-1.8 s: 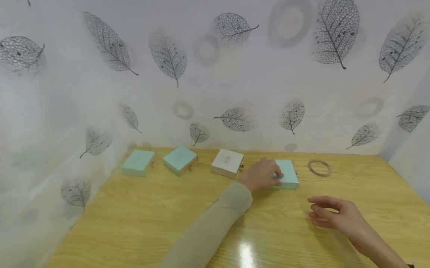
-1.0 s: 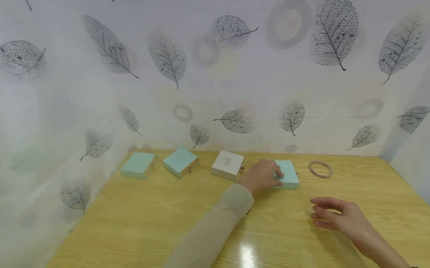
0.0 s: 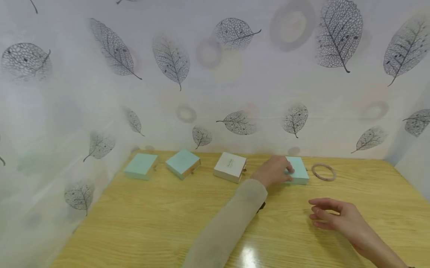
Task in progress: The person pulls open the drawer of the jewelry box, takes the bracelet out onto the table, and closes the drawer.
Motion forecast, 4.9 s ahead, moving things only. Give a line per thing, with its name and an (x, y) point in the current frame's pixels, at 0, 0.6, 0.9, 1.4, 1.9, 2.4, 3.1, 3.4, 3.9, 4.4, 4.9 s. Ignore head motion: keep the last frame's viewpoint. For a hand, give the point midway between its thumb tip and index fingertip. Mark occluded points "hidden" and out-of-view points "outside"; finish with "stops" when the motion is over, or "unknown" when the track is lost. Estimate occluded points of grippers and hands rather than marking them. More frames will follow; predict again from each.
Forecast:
white jewelry box: (230, 167) (230, 167) (231, 165) (231, 172) (230, 183) (230, 184) (230, 188) (231, 193) (232, 201) (233, 208) (236, 216)
left hand: (294, 178) (281, 172) (246, 175) (236, 182) (231, 188) (229, 188) (230, 193) (230, 199) (231, 207) (232, 215) (235, 223)
right hand: (312, 208) (315, 208) (314, 209) (314, 207) (312, 208) (301, 205) (291, 207) (284, 208) (271, 208) (256, 210) (251, 214)

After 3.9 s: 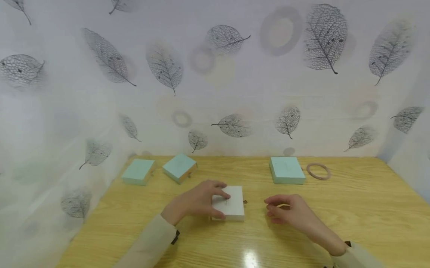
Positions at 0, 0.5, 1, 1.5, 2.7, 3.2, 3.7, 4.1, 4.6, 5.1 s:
white jewelry box: (228, 203) (229, 210) (232, 217) stops
black-lined jewelry box drawer: hidden hidden hidden hidden (249, 217) (253, 221) (254, 218) (254, 217) (257, 220) (258, 219)
left hand: (227, 209) (228, 217) (231, 224) (235, 224) stops
right hand: (266, 208) (252, 211) (247, 215) (247, 213) (253, 214) (260, 216) (263, 214) (265, 213) (268, 216) (269, 215)

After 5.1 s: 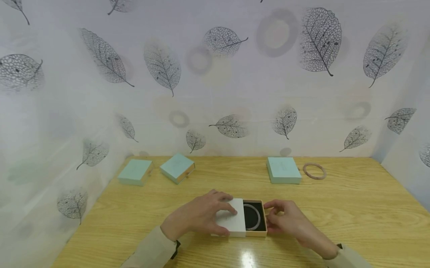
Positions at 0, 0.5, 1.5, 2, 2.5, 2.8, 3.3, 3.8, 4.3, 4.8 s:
pale pink bangle bracelet: (249, 217) (249, 217) (249, 217) (249, 217) (249, 217) (256, 214) (255, 214) (257, 214) (260, 217) (261, 211)
right hand: (266, 215) (269, 214) (277, 215) (280, 214) (271, 211) (267, 214) (268, 213) (270, 211) (270, 211) (272, 206)

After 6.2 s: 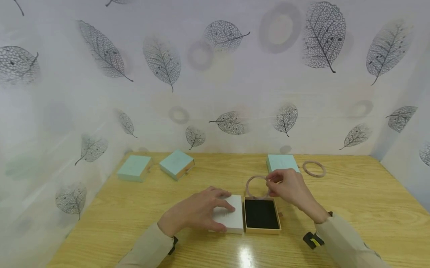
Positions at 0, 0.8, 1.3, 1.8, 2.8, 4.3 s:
pale pink bangle bracelet: (259, 188) (258, 184) (257, 182) (256, 178) (250, 171) (251, 172)
right hand: (266, 183) (265, 178) (263, 175) (260, 172) (258, 169) (258, 178)

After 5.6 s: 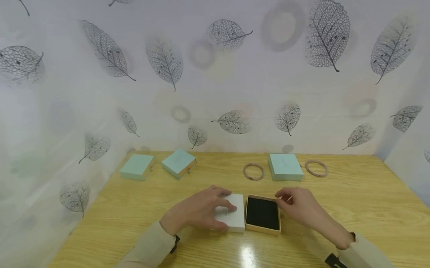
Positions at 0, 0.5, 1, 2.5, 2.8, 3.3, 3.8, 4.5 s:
right hand: (275, 201) (284, 209) (281, 213) (278, 212) (278, 211) (274, 209) stops

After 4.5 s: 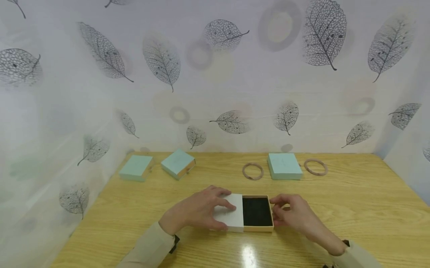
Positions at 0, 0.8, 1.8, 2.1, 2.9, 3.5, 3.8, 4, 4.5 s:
right hand: (272, 208) (271, 208) (267, 209) (266, 209) (264, 210) (262, 209) (260, 209) stops

